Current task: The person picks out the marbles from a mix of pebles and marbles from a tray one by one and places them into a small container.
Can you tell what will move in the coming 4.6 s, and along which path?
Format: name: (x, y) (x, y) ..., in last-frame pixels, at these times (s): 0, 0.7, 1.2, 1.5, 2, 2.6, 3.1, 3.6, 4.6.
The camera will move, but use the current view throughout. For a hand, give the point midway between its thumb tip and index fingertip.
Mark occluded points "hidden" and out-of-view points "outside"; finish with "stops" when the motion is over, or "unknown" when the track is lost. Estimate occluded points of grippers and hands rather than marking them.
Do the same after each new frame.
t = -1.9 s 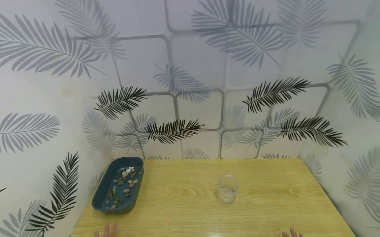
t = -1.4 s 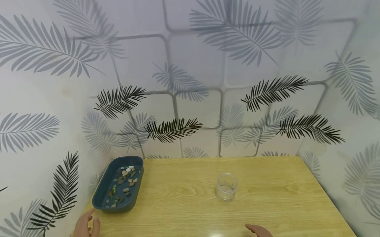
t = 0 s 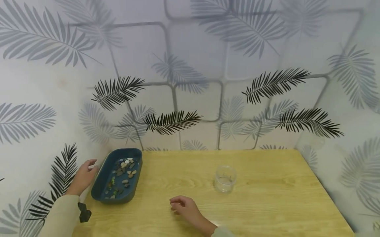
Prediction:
dark blue plastic tray: (118, 176) (120, 175) (121, 175) (120, 175) (123, 177) (132, 181) (138, 184) (146, 189) (163, 201)
left hand: (105, 158) (114, 158) (112, 160) (110, 163) (112, 166) (118, 174) (123, 179) (127, 180) (141, 179)
right hand: (174, 196) (138, 197) (137, 198) (135, 197) (141, 194) (153, 189) (164, 180) (174, 182) (193, 189)

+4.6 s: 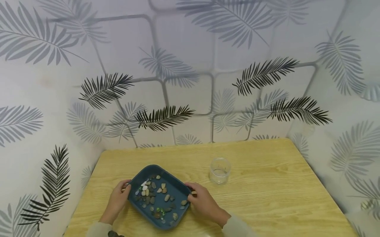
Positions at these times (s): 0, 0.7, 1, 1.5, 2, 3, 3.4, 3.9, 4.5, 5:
dark blue plastic tray: (159, 197) (172, 203) (176, 205) (186, 209) (196, 211) (210, 213) stops
left hand: (136, 176) (147, 185) (150, 188) (157, 194) (165, 201) (176, 204) (174, 193) (179, 192) (178, 198) (178, 198)
right hand: (188, 183) (202, 185) (207, 186) (215, 186) (224, 186) (232, 182) (232, 180) (222, 189) (217, 206) (217, 208)

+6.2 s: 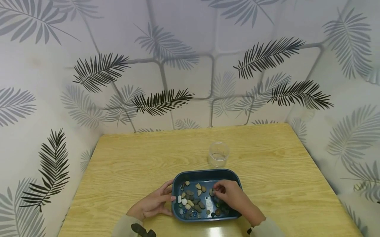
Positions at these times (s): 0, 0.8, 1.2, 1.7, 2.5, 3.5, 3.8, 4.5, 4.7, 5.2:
green glass marble: (214, 192) (223, 165) (224, 155) (224, 154) hidden hidden hidden hidden hidden hidden
right hand: (213, 185) (220, 163) (222, 152) (221, 151) (221, 152) (214, 175) (214, 185) (215, 199) stops

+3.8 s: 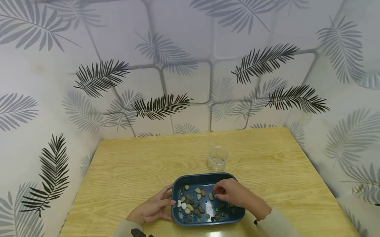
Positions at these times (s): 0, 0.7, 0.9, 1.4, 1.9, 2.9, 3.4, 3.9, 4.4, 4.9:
green glass marble: (217, 210) (216, 210) (216, 210) (215, 209) (214, 209) (214, 194) (221, 168) (223, 158) (223, 159) hidden
right hand: (213, 188) (214, 203) (215, 204) (213, 205) (212, 204) (212, 188) (219, 165) (221, 156) stops

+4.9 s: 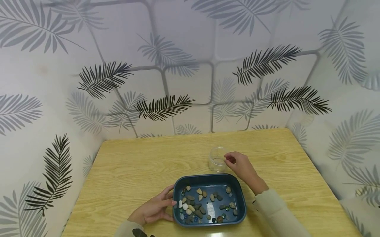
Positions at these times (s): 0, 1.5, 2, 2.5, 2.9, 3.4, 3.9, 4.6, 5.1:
right hand: (223, 156) (202, 199) (201, 208) (200, 212) (199, 213) (199, 213) (197, 213) (195, 213) (196, 206)

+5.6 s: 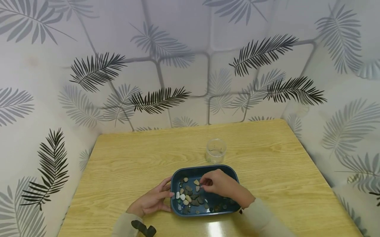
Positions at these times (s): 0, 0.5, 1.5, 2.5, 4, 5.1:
dark glass marble: (201, 186) (215, 161) (220, 151) hidden hidden hidden
right hand: (201, 180) (213, 158) (218, 149) (218, 155) (189, 198) (189, 201)

